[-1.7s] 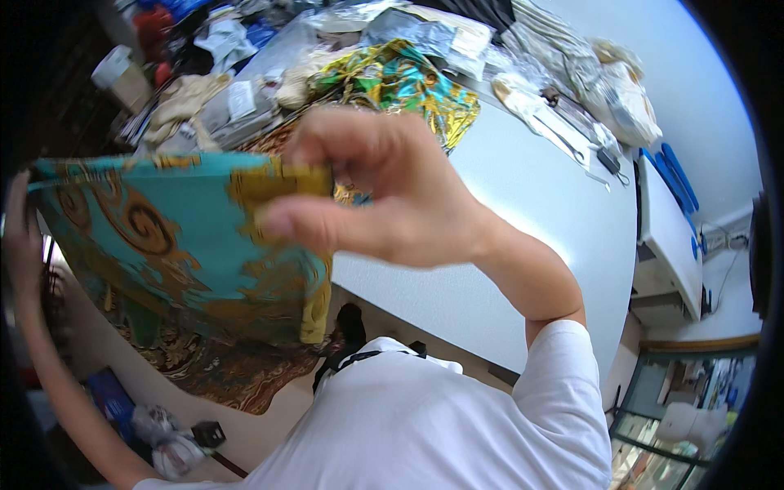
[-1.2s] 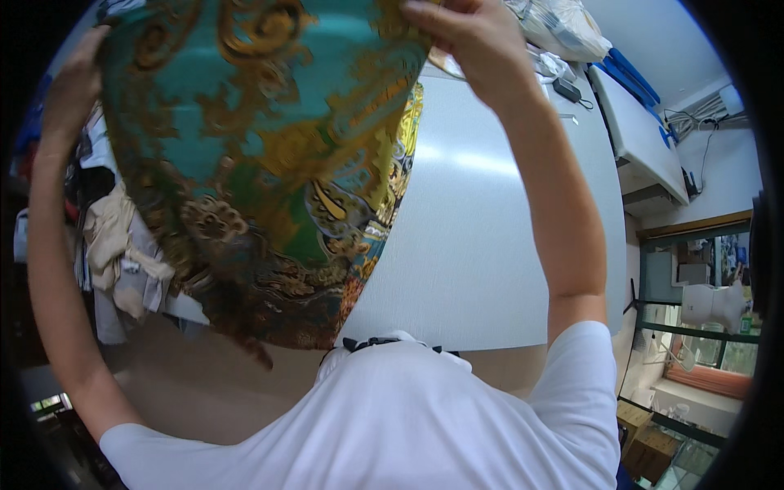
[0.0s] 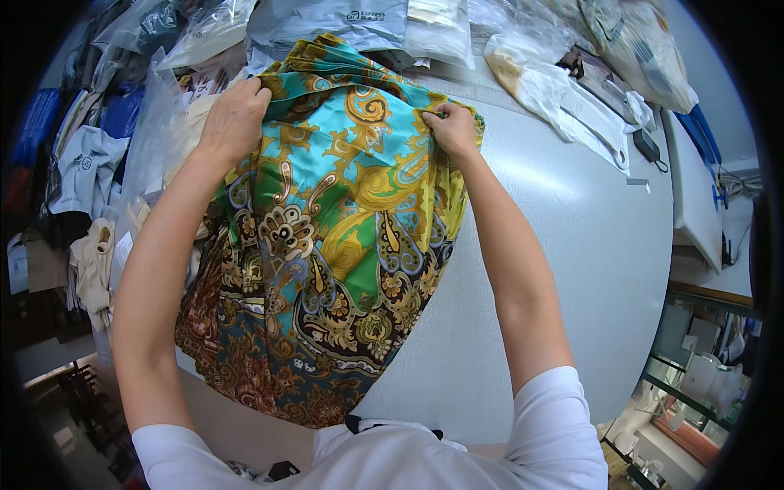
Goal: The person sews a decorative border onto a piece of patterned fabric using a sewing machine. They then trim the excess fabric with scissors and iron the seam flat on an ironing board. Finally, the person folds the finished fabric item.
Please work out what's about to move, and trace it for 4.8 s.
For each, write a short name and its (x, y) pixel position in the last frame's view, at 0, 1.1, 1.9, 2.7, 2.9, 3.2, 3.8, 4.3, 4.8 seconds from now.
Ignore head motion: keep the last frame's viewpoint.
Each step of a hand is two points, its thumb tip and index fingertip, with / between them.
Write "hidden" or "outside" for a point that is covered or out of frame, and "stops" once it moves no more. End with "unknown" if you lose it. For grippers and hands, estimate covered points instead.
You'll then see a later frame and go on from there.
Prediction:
turquoise and gold patterned satin skirt: (325, 227) (363, 246) (364, 242) (365, 239) (363, 244) (346, 217) (335, 204) (340, 221) (342, 233)
left hand: (252, 107)/(258, 104) (376, 183)/(381, 181) (341, 157)/(353, 135) (364, 147)/(372, 138) (358, 115)/(364, 105) (258, 35)/(253, 19) (305, 53)/(301, 43) (284, 121)/(295, 103) (234, 160)/(242, 150)
right hand: (424, 115)/(433, 115) (497, 212)/(502, 211) (492, 215)/(498, 213) (491, 213)/(496, 210) (495, 212)/(498, 210) (474, 141)/(486, 130) (452, 123)/(475, 125) (462, 134)/(473, 118) (487, 172)/(479, 144)

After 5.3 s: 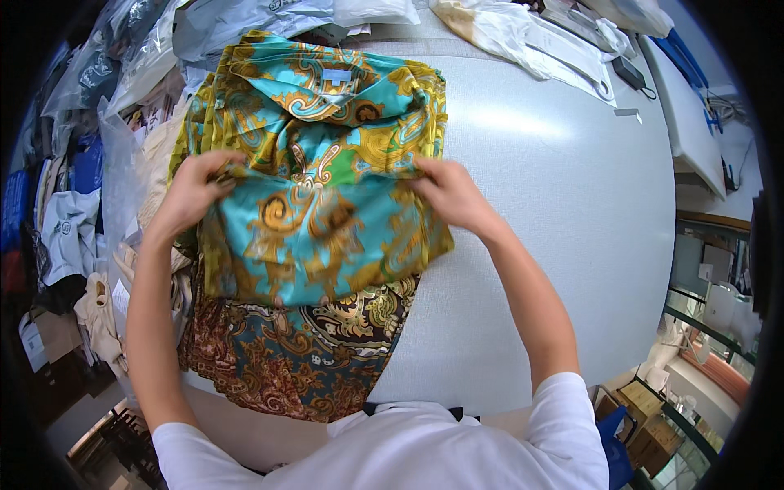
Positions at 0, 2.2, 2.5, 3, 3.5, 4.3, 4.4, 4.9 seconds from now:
stack of turquoise and gold patterned satin skirts: (318, 122) (336, 203) (349, 195) (359, 190) (328, 208) (328, 209) (326, 212) (312, 207)
left hand: (228, 189)/(234, 174) (360, 77)/(386, 47) (370, 86)/(389, 69) (298, 90)/(311, 89) (341, 102)/(352, 93) (303, 66)/(315, 58) (303, 68)/(315, 58) (285, 82)/(297, 69)
right hand: (407, 185)/(408, 179) (408, 88)/(418, 81) (382, 110)/(404, 92) (417, 138)/(401, 148) (427, 140)/(442, 128) (419, 93)/(443, 82) (409, 90)/(434, 82) (377, 129)/(371, 98)

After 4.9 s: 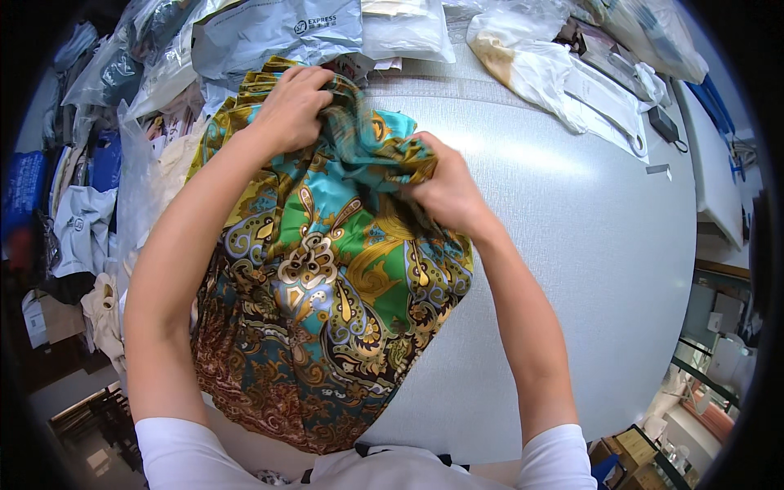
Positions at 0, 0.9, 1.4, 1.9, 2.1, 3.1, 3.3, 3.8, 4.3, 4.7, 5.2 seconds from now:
stack of turquoise and gold patterned satin skirts: (325, 257) (320, 248) (314, 246) (295, 265) (286, 271) (297, 279) (296, 262) (311, 245) (254, 302) (233, 429) outside
left hand: (307, 116)/(322, 102) (206, 119)/(215, 115) (258, 151)/(264, 145) (243, 201)/(253, 181) (211, 220)/(219, 201) (247, 159)/(263, 149) (216, 107)/(231, 88) (269, 87)/(282, 71) (191, 184)/(204, 155) (179, 359)/(170, 352) outside
right hand: (399, 183)/(396, 148) (394, 140)/(383, 134) (384, 148)/(388, 134) (392, 168)/(384, 144) (373, 276)/(356, 246) (377, 234)/(386, 211) (346, 206)/(357, 171) (385, 141)/(406, 133) (302, 298)/(265, 249) (346, 470)/(317, 463) unknown

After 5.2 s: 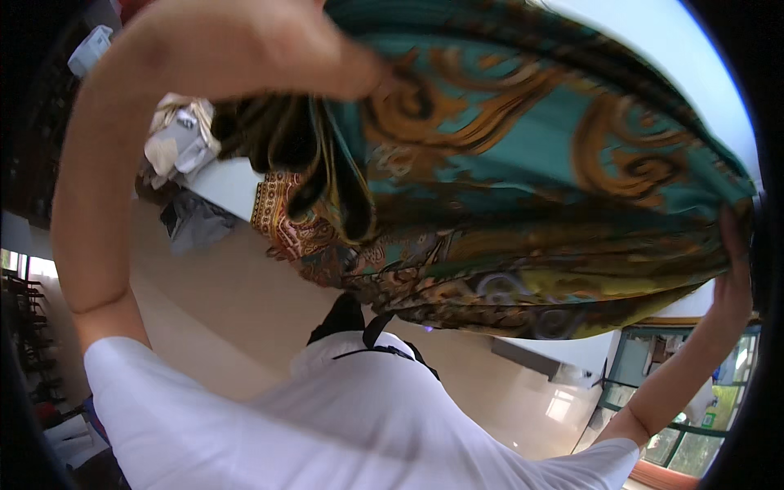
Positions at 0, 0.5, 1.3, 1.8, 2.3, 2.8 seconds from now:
stack of turquoise and gold patterned satin skirts: (478, 196) (466, 439) (324, 468) (336, 476) (352, 480) (395, 478)
left hand: (403, 104)/(443, 80) (345, 363)/(390, 348) (281, 429)/(303, 414) (293, 430)/(309, 421) (315, 437)/(330, 430) (315, 427)/(336, 425)

